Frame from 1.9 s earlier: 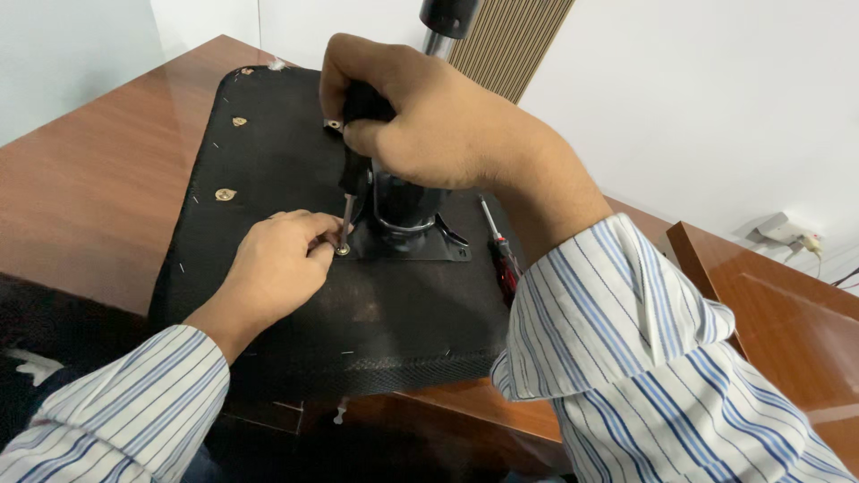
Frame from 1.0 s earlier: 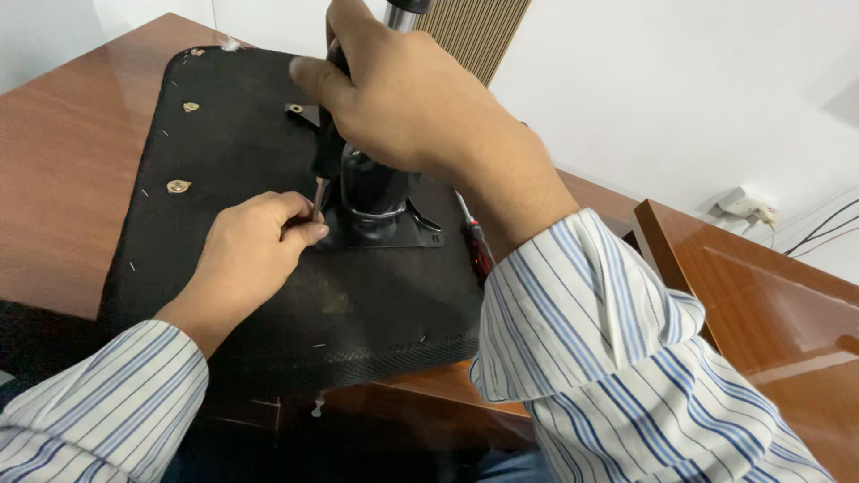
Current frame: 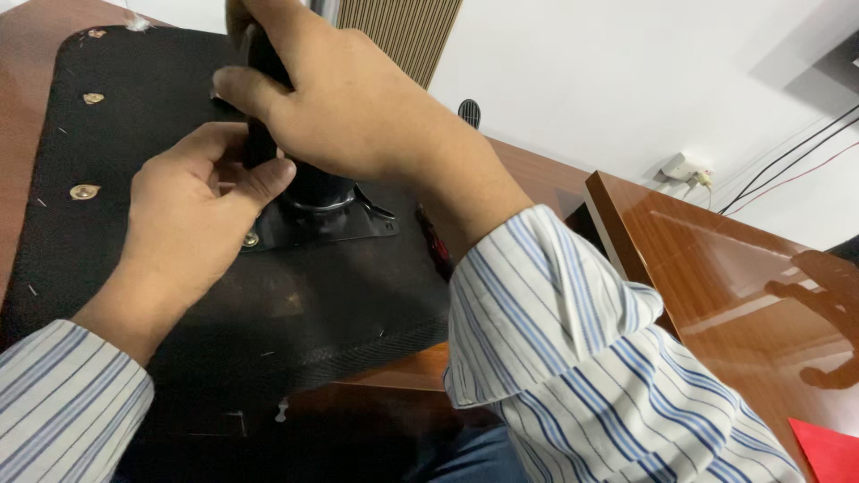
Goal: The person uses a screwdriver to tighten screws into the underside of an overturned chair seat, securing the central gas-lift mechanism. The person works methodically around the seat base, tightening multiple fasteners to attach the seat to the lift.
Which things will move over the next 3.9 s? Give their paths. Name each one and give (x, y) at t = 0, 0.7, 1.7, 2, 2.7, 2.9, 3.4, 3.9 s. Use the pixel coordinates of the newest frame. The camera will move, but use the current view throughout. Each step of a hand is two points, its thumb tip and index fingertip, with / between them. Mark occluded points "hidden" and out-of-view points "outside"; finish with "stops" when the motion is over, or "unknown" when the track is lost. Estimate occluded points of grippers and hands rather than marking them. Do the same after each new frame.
black-handled screwdriver: (260, 137) (266, 138) (261, 135) (261, 134) (265, 131) (270, 121) (258, 123) (262, 127)
left hand: (287, 166)/(268, 145) (286, 172)/(272, 146) (289, 181)/(276, 156) (281, 182)/(281, 156) (268, 213)/(275, 197) (247, 208)/(266, 175) (263, 217)/(273, 198) (268, 219)/(275, 202)
right hand: (231, 81)/(244, 28) (248, 95)/(242, 46) (221, 92)/(244, 33) (276, 109)/(238, 55) (246, 89)/(247, 45) (242, 49)/outside (212, 49)/outside (220, 57)/(201, 20)

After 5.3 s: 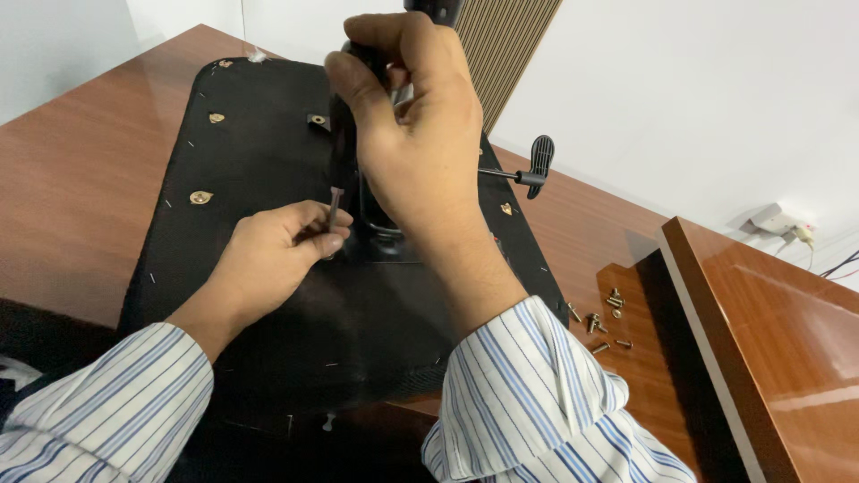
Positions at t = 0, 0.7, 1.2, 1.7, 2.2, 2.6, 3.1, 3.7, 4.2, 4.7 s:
left hand: (338, 237)/(348, 221) (342, 236)/(346, 224) (340, 238)/(347, 223) (340, 240)/(346, 223) (338, 239)/(343, 226) (339, 240)/(344, 228) (339, 239)/(346, 224) (304, 251)/(344, 215) (342, 234)/(342, 228) (340, 237)/(341, 229)
right hand: (331, 62)/(352, 40) (304, 91)/(339, 53) (311, 82)/(353, 50) (335, 64)/(353, 47) (347, 64)/(341, 45) (336, 59)/(330, 44) (342, 69)/(341, 15) (333, 63)/(333, 36) (346, 70)/(357, 50) (340, 68)/(339, 41)

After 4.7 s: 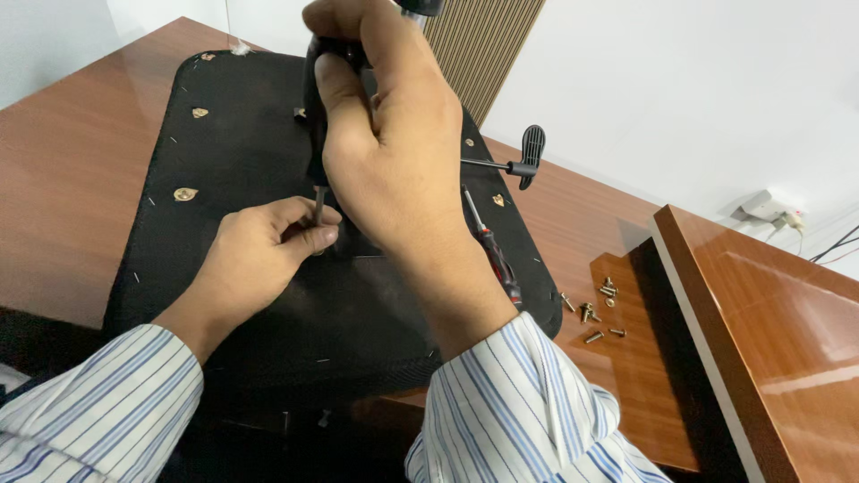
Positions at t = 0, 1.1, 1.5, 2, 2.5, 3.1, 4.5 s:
black-handled screwdriver: (319, 142) (320, 141) (316, 143) (315, 147) (313, 148) (555, 210) (654, 326)
right hand: (322, 56)/(321, 28) (303, 70)/(334, 37) (287, 85)/(322, 41) (303, 69)/(318, 43) (295, 69)/(320, 34) (658, 188)/(652, 183) (636, 301)/(656, 302)

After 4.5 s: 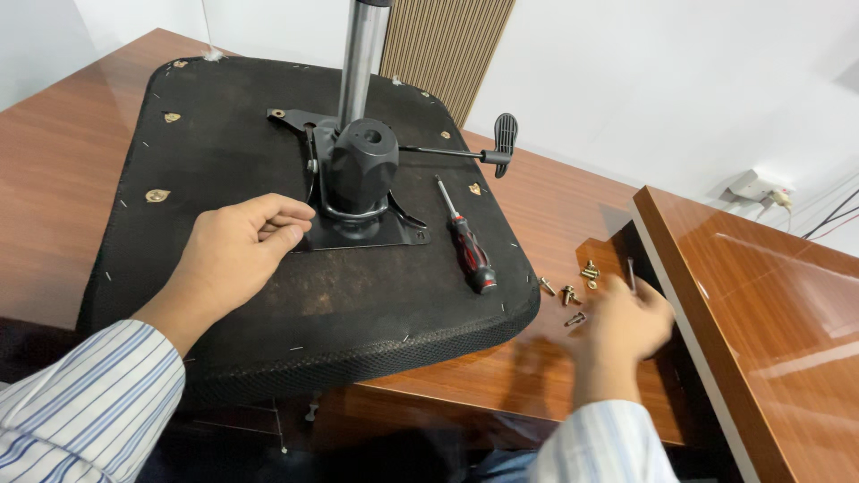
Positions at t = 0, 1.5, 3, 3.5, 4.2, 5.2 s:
black-handled screwdriver: (635, 298) (625, 317) stops
red and black screwdriver: (464, 235) (349, 169) (328, 168) (318, 160) (289, 146) (279, 149)
brass screw: hidden (291, 236) hidden hidden hidden (278, 249)
left hand: (300, 229)/(307, 217) (285, 245)/(288, 210) (292, 242)/(290, 234) (292, 241)/(288, 231) (288, 244)/(285, 222) (303, 164)/(300, 144)
right hand: (617, 275)/(636, 275) (345, 136)/(393, 85) (312, 138)/(350, 80) (320, 117)/(318, 33) (294, 74)/(285, 30) (265, 80)/(268, 32)

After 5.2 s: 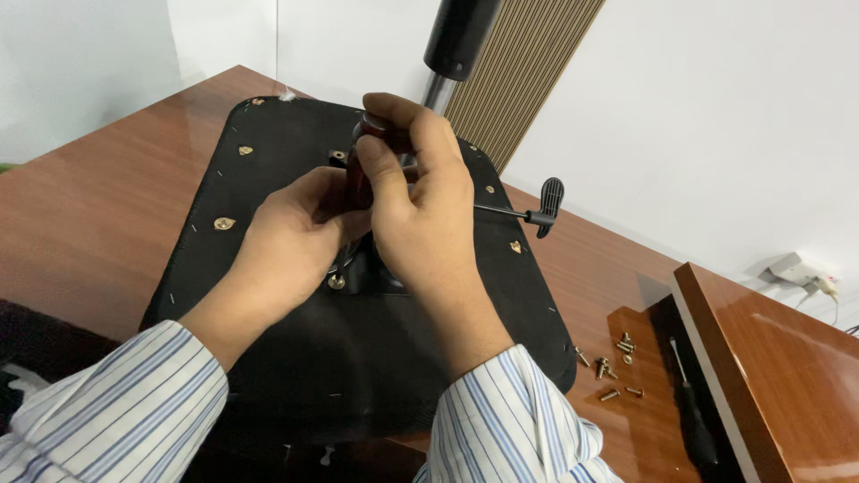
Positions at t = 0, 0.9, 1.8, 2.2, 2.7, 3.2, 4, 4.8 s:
red and black screwdriver: (358, 196) (360, 195) (356, 198) (360, 201) (375, 201) (373, 202) (366, 201) (366, 200)
left hand: (375, 210)/(373, 191) (375, 223)/(352, 200) (373, 224)/(349, 207) (372, 224)/(367, 204) (376, 221)/(382, 199) (377, 224)/(385, 206) (379, 234)/(363, 202) (371, 227)/(356, 202)
right hand: (362, 141)/(370, 101) (373, 143)/(370, 92) (367, 150)/(352, 111) (356, 151)/(355, 120) (368, 153)/(390, 98) (357, 159)/(392, 103) (348, 165)/(385, 102) (356, 167)/(384, 101)

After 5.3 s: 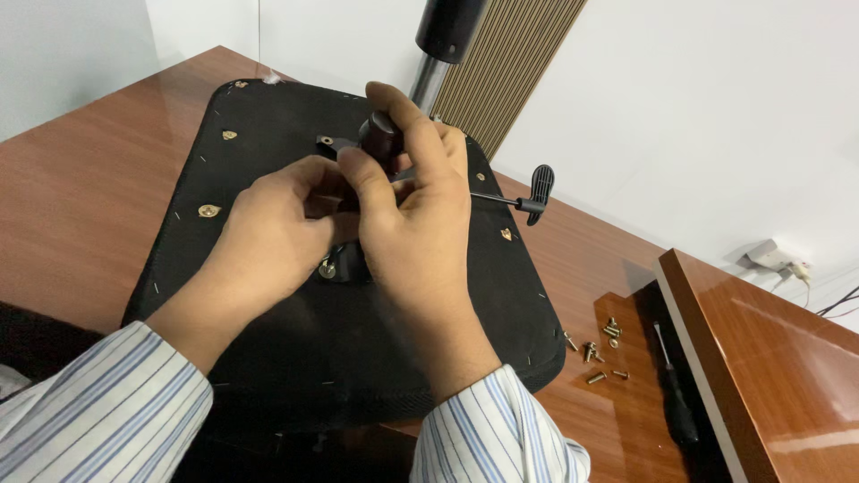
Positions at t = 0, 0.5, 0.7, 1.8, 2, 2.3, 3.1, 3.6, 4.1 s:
left hand: (366, 213)/(354, 190) (369, 217)/(355, 189) (363, 213)/(344, 192) (368, 199)/(335, 166) (365, 199)/(338, 178) (371, 203)/(345, 176) (351, 208)/(327, 196) (363, 202)/(353, 172) (374, 213)/(361, 198)
right hand: (348, 160)/(370, 92) (356, 151)/(366, 82) (360, 157)/(379, 86) (345, 160)/(374, 91) (356, 153)/(377, 82) (361, 152)/(380, 89) (339, 163)/(362, 98) (361, 149)/(374, 85) (362, 151)/(392, 104)

